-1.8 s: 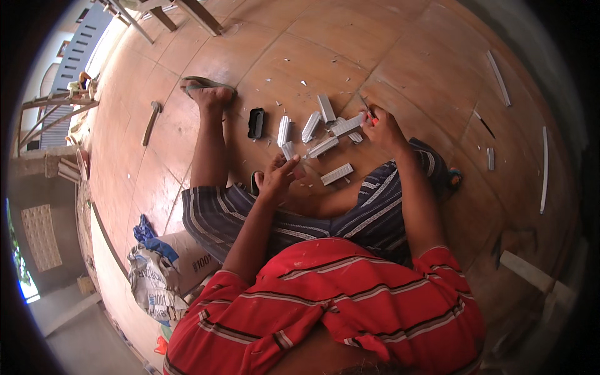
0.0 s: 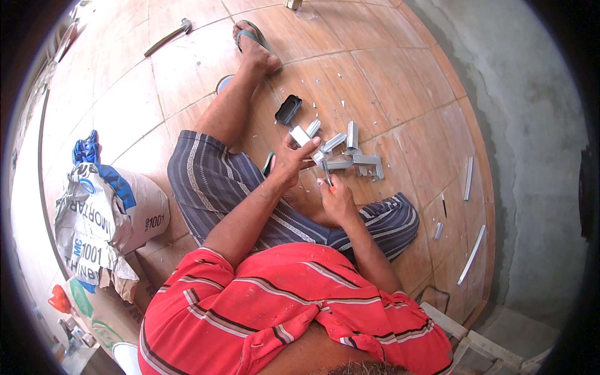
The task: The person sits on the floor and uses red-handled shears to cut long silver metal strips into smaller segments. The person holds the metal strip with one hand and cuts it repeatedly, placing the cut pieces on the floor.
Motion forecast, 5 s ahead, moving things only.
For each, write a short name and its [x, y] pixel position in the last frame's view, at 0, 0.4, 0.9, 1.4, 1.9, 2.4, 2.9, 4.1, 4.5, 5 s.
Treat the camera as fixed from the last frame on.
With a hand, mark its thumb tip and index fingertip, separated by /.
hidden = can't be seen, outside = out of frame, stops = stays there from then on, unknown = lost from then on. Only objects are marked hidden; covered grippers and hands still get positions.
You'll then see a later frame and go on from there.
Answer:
red-handled shears: [328, 175] [327, 177] [326, 180] [325, 187] [326, 186] [326, 187] [325, 186] [331, 176] [330, 178] [322, 189]
short silver metal channel piece: [307, 144] [306, 145] [307, 146] [319, 148] [321, 151] [320, 151] [318, 152] [314, 144] stops
left hand: [318, 140]/[308, 136] [318, 141]/[308, 138] [318, 142]/[311, 138] [318, 144]/[326, 144] [321, 148]/[327, 149] [320, 149]/[326, 148] [321, 148]/[324, 151] [315, 143]/[317, 139] stops
right hand: [320, 180]/[327, 184] [319, 181]/[327, 187] [319, 183]/[326, 191] [321, 198]/[326, 205] [320, 193]/[329, 201] [320, 192]/[328, 204] [319, 192]/[327, 202] [323, 179]/[326, 189] [323, 181]/[326, 190] [317, 197]/[317, 199]

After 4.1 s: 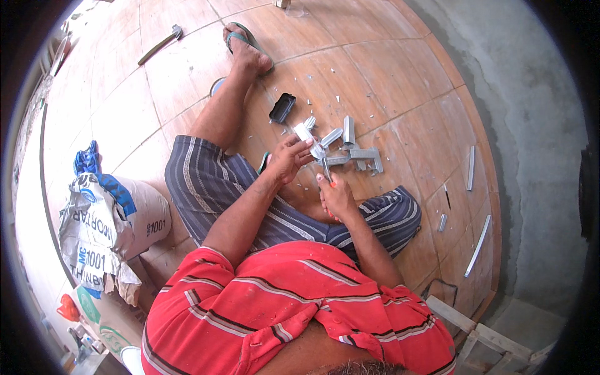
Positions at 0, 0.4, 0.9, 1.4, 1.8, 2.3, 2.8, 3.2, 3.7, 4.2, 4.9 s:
red-handled shears: [328, 172] [327, 174] [320, 185] [327, 186] [326, 184] [325, 184] [327, 187] [321, 182] [323, 176] stops
right hand: [320, 175]/[324, 185] [320, 177]/[324, 186] [315, 194]/[316, 196] [320, 189]/[325, 200] [318, 186]/[321, 198] [318, 185]/[320, 198] [320, 192]/[321, 197] [312, 185]/[314, 192] [313, 177]/[316, 186] [314, 177]/[318, 185] [313, 183]/[316, 189]

